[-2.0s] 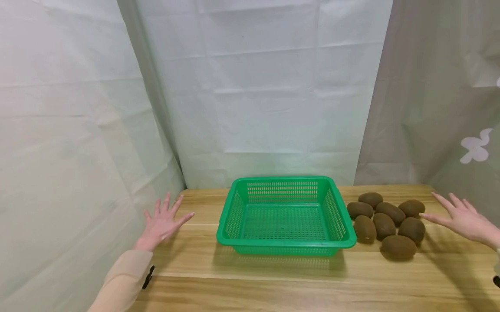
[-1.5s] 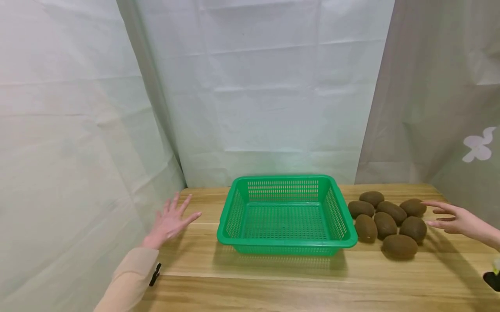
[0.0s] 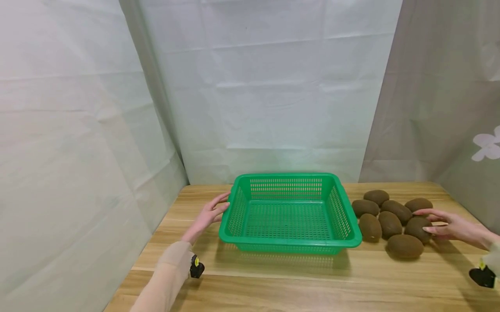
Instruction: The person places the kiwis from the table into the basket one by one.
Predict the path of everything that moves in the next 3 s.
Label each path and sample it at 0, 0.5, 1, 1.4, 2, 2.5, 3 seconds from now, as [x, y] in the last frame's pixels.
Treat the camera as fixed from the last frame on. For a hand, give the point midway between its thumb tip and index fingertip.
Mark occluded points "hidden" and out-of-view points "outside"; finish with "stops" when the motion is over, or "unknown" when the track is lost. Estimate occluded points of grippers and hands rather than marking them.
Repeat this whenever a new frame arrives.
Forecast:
brown kiwi: [418, 229] [421, 230] [422, 228] [423, 226] [407, 207] [381, 189] [346, 182]

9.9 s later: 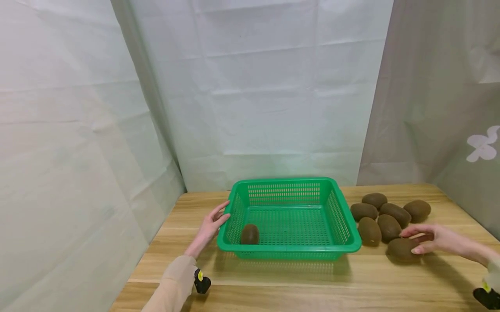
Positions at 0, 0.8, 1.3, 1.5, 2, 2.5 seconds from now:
brown kiwi: [404, 249] [403, 250] [398, 233] [390, 221] [352, 203] [308, 202]
right hand: [401, 243] [400, 245] [394, 227] [385, 217] [345, 199] [303, 199]

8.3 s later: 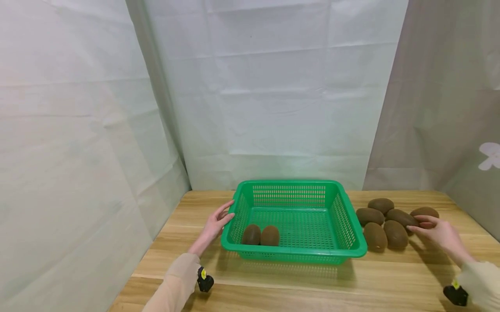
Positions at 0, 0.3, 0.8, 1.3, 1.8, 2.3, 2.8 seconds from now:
brown kiwi: [402, 219] [402, 218] [401, 219] [405, 218] [397, 201] [367, 195] [334, 199]
right hand: [405, 223] [403, 223] [401, 222] [402, 220] [399, 202] [369, 194] [335, 195]

